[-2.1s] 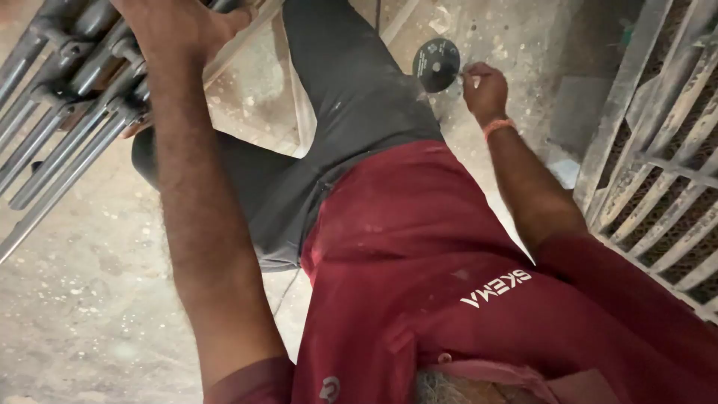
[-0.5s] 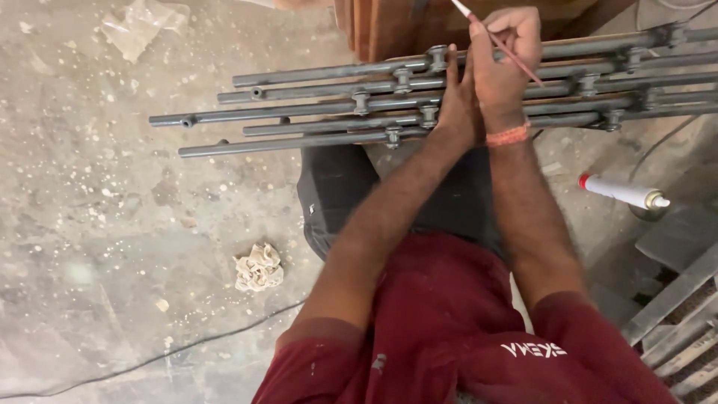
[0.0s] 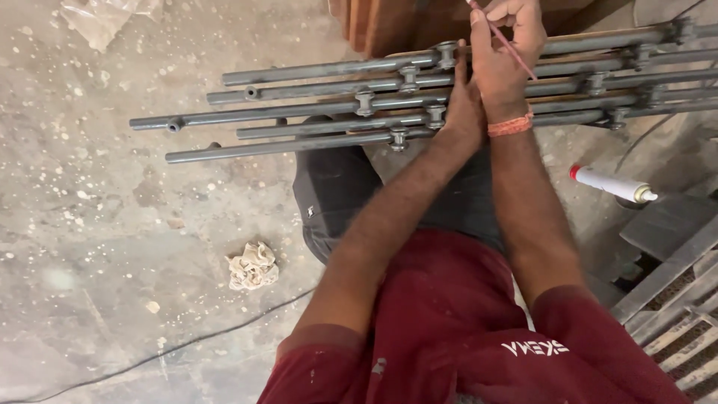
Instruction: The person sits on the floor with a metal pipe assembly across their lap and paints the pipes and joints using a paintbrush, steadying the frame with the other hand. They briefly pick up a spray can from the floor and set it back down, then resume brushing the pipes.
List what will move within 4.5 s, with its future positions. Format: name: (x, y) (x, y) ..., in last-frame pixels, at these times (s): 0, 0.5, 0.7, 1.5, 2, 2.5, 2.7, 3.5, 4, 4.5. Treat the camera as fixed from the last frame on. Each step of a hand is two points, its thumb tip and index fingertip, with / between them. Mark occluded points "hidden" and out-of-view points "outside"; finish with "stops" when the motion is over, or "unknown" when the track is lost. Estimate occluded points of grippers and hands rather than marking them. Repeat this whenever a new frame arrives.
thin red-handled paintbrush: (497, 34) (494, 31) (493, 30) (492, 28) (494, 30) (493, 30) (492, 29) (492, 33) (482, 32) (483, 31)
left hand: (502, 116)/(513, 75) (505, 102)/(510, 64) (505, 110)/(513, 68) (506, 104)/(510, 68) (508, 110)/(516, 69) (511, 103)/(519, 63) (508, 112)/(514, 77) (513, 109)/(511, 71) stops
right hand: (477, 10)/(492, 17) (472, 7)/(488, 17) (471, 6)/(487, 12) (469, 5)/(483, 7) (471, 8)/(484, 12) (471, 8)/(487, 11) (469, 10)/(486, 12) (471, 13)/(488, 18) (461, 15)/(479, 18) (464, 13)/(481, 18)

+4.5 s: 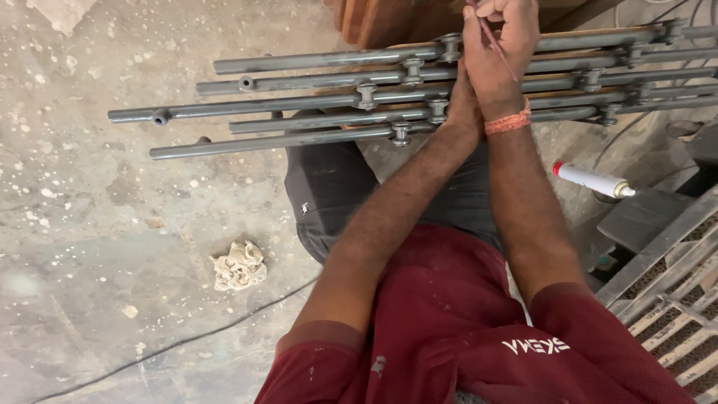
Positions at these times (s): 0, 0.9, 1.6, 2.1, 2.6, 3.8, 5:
left hand: (499, 103)/(501, 72) (497, 104)/(498, 74) (496, 102)/(494, 72) (494, 104)/(496, 71) (473, 94)/(493, 68) (483, 60)/(502, 58) (476, 55)/(506, 52)

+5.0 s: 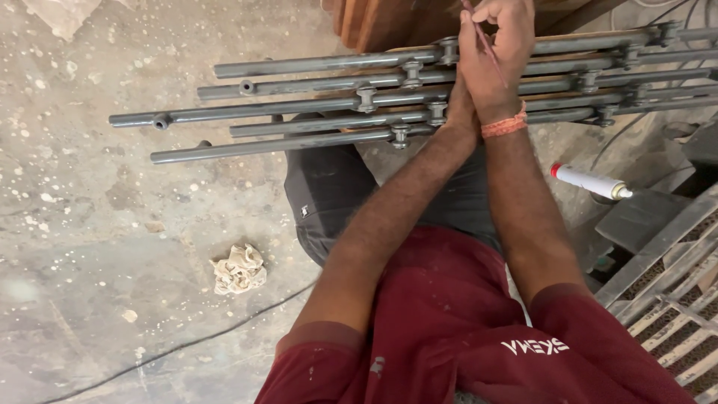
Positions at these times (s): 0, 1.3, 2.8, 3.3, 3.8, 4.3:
thin red-handled paintbrush: (479, 33) (480, 36) (541, 79) (539, 90) (538, 91) (543, 81)
grey metal pipe with brackets: hidden hidden outside outside outside (520, 29)
left hand: (471, 57)/(501, 54) (466, 53)/(494, 58) (489, 151)/(514, 61) (399, 4)/outside (404, 18)/outside (415, 35)/(405, 18)
right hand: (465, 13)/(481, 19) (466, 17)/(483, 23) (529, 79)/(540, 64) (527, 88)/(539, 77) stops

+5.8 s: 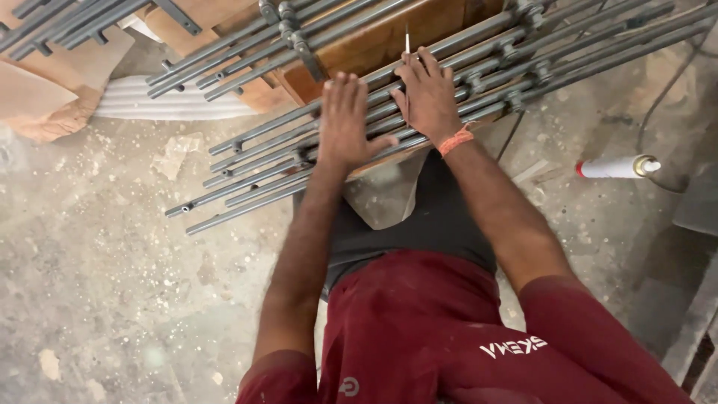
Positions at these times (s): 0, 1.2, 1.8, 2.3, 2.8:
thin red-handled paintbrush: (407, 76) (407, 42) (559, 210) (541, 212) (537, 207)
grey metal pipe with brackets: (384, 72) (379, 54) (297, 87) stops
left hand: (396, 135)/(357, 76) (407, 134)/(374, 60) (398, 119)/(362, 49) (387, 119)/(362, 53) unknown
right hand: (393, 92)/(398, 70) (395, 81)/(398, 60) (559, 212)/(563, 211) (536, 207)/(537, 204) (535, 201)/(533, 200)

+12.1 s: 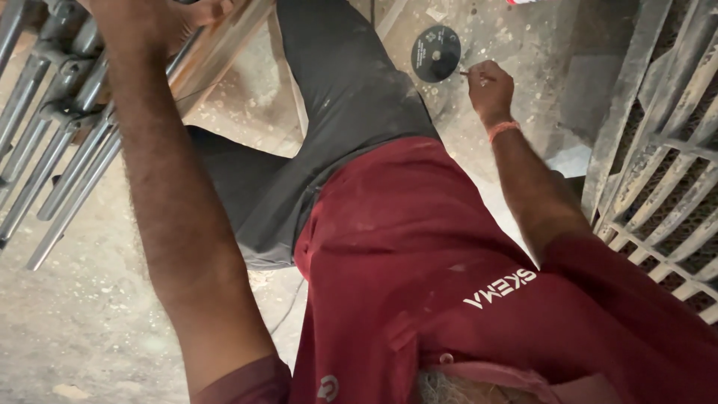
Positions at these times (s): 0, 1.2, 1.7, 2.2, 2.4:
thin red-handled paintbrush: (476, 76) (469, 77) (469, 74) (480, 76) (509, 46)
right hand: (472, 67)/(471, 69) (463, 74)/(461, 72) (465, 68)/(463, 67) (477, 68)/(474, 69) (513, 30)/(507, 39)

